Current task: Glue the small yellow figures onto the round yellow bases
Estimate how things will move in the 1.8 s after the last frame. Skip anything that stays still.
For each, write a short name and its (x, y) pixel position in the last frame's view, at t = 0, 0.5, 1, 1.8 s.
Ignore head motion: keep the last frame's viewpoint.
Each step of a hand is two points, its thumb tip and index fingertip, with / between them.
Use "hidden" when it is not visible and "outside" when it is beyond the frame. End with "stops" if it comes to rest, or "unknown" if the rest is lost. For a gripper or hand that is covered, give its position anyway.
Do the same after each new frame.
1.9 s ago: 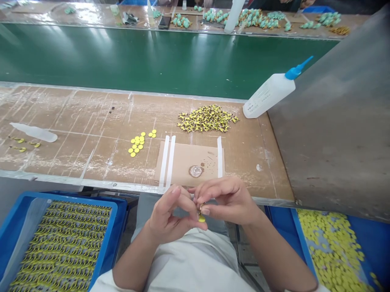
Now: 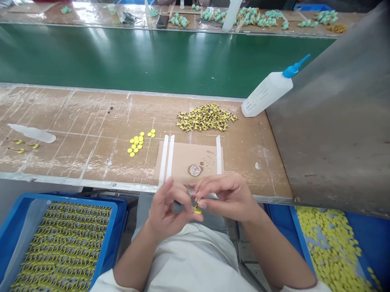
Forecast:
round yellow base: (197, 212) (195, 204) (193, 200) (195, 197)
small yellow and brown figure: (196, 204) (199, 200) (197, 197) (199, 194)
left hand: (204, 219)/(172, 179) (197, 207)/(169, 184) (193, 203)/(167, 181) (198, 202)/(169, 176)
right hand: (199, 207)/(198, 200) (203, 203)/(204, 200) (202, 201)/(205, 198) (206, 199)/(209, 195)

